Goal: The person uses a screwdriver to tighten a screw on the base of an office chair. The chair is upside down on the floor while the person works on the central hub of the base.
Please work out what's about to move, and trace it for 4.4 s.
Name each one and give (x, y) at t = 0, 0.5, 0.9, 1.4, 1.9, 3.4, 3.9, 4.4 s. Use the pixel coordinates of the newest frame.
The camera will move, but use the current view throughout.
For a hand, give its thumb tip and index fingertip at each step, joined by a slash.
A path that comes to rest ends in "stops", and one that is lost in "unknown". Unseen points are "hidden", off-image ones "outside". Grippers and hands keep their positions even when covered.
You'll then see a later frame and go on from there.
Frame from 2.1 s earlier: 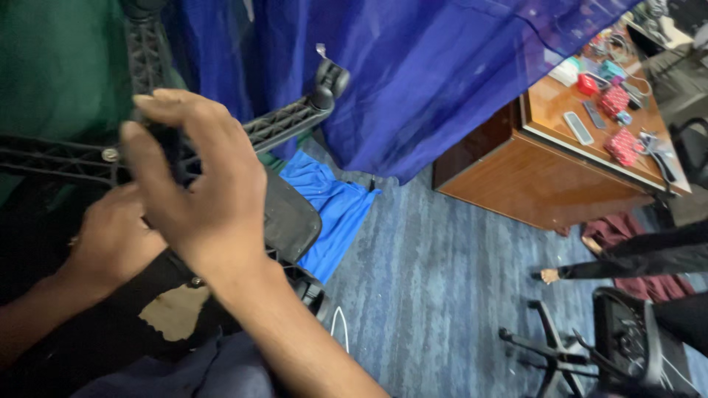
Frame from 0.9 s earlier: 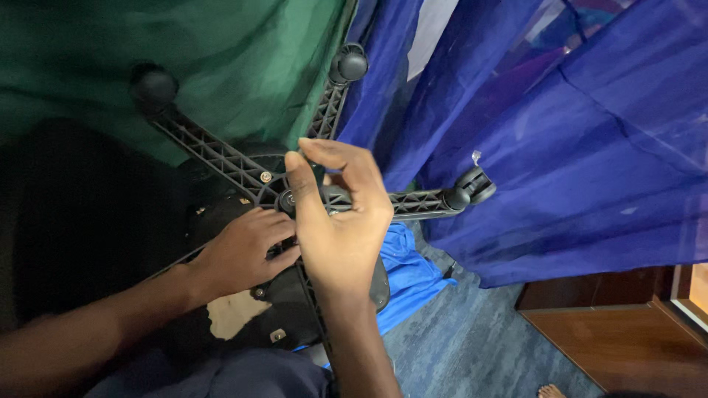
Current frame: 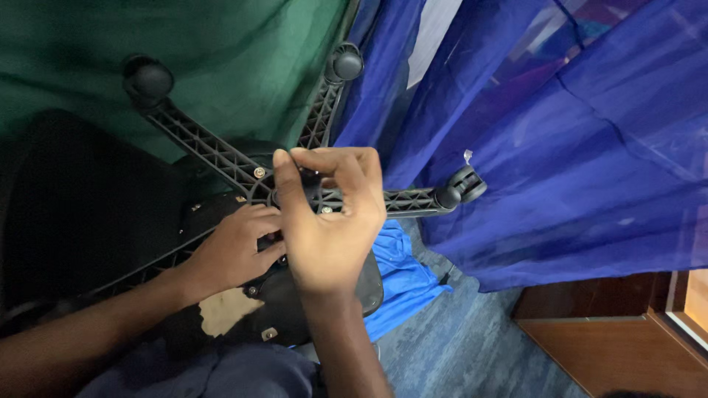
black-handled screwdriver: (306, 182) (307, 183) (314, 181) (293, 188) (300, 177) (294, 177) (300, 185) (298, 176)
left hand: (289, 249)/(292, 232) (290, 253)/(286, 234) (289, 251)/(287, 232) (287, 247)/(290, 219) (287, 248)/(287, 219) (286, 244)/(289, 216) (293, 247)/(298, 223) (294, 244)/(288, 229)
right hand: (283, 161)/(298, 160) (278, 158)/(299, 159) (287, 158)/(308, 155) (265, 169)/(274, 164) (277, 154)/(289, 145) (272, 172)/(281, 159) (275, 167)/(282, 157) (275, 159)/(289, 149)

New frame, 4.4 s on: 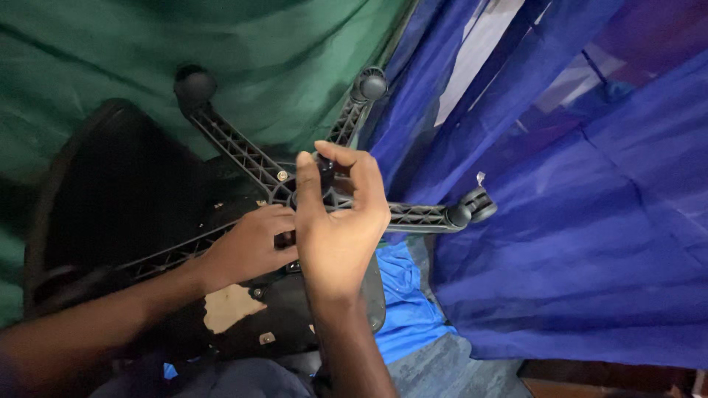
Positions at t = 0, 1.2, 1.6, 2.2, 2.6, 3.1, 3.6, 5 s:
black-handled screwdriver: (323, 179) (343, 177) (337, 180) (326, 182) (334, 179) (334, 180) (347, 185) (334, 174)
left hand: (301, 251)/(299, 235) (305, 246)/(302, 232) (305, 246)/(301, 232) (304, 248)/(306, 228) (304, 244)/(300, 231) (305, 245)/(302, 230) (303, 245)/(309, 215) (306, 239)/(308, 223)
right hand: (306, 160)/(320, 153) (335, 160)/(342, 153) (323, 158)/(335, 157) (308, 158)/(328, 163) (321, 159)/(335, 159) (317, 157)/(335, 155) (336, 165)/(344, 155) (317, 146)/(335, 150)

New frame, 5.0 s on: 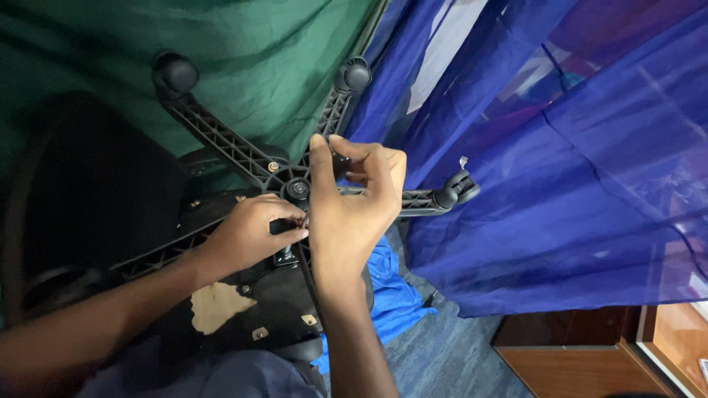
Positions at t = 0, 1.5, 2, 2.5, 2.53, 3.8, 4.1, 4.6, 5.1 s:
black-handled screwdriver: (336, 170) (344, 170) (340, 175) (337, 170) (338, 171) (356, 182) (342, 180) (342, 177) (348, 180)
right hand: (319, 144)/(336, 147) (336, 153)/(342, 142) (325, 151)/(332, 140) (324, 150)/(335, 141) (324, 151)/(336, 141) (346, 158)/(359, 163) (326, 154)/(342, 161) (326, 155)/(344, 158) (332, 153)/(349, 156)

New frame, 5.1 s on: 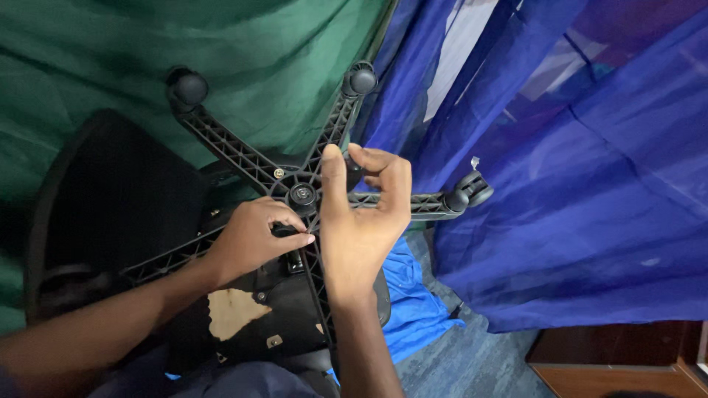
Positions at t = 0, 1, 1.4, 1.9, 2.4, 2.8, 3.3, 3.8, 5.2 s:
black-handled screwdriver: (350, 179) (349, 175) (348, 174) (358, 173) (360, 177) (353, 181) (338, 180) (346, 178) (331, 173)
right hand: (333, 152)/(350, 155) (336, 149)/(349, 150) (333, 145)/(345, 146) (345, 149)/(358, 146) (348, 155)/(359, 151) (332, 159)/(356, 164) (318, 158)/(341, 152) (328, 150)/(350, 149) (316, 147)/(333, 146)

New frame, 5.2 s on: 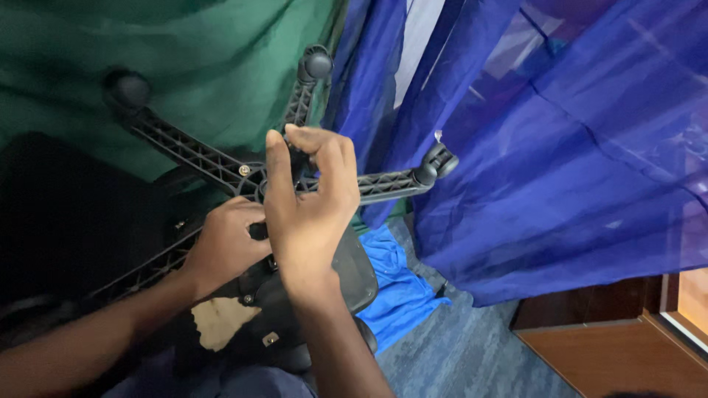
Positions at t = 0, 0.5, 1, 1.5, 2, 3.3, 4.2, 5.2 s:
left hand: (281, 240)/(279, 218) (283, 238)/(274, 223) (278, 236)/(274, 217) (277, 237)/(271, 223) (275, 237)/(273, 223) (269, 241)/(262, 222) (269, 241)/(263, 223) (270, 236)/(272, 214)
right hand: (277, 141)/(294, 138) (282, 147)/(303, 146) (253, 147)/(268, 139) (269, 155)/(288, 151) (260, 163)/(277, 156) (263, 155)/(279, 150) stops

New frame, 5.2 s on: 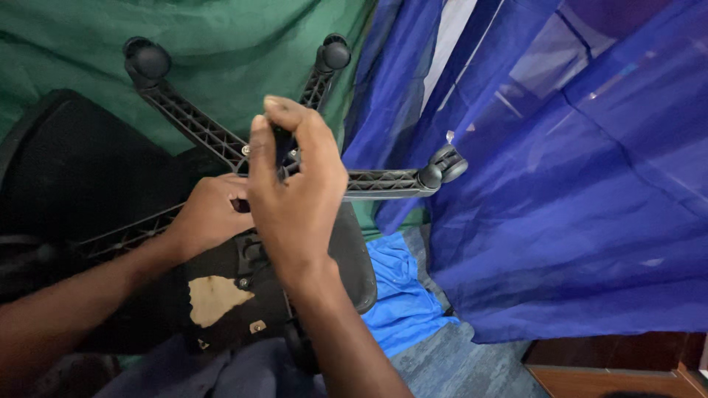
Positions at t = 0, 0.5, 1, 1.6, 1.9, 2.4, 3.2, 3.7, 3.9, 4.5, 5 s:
black-handled screwdriver: (282, 147) (290, 146) (297, 153) (296, 148) (290, 151) (286, 140) (284, 137) (284, 142) (279, 148) (287, 145) (299, 143)
right hand: (257, 125)/(273, 115) (265, 117)/(281, 119) (269, 127)/(291, 127) (272, 126)/(285, 122) (264, 130)/(278, 126) (263, 113)/(275, 112) (253, 108)/(270, 107) (261, 118)/(272, 111) (253, 125)/(272, 124) (259, 117)/(277, 120) (279, 113)/(293, 110)

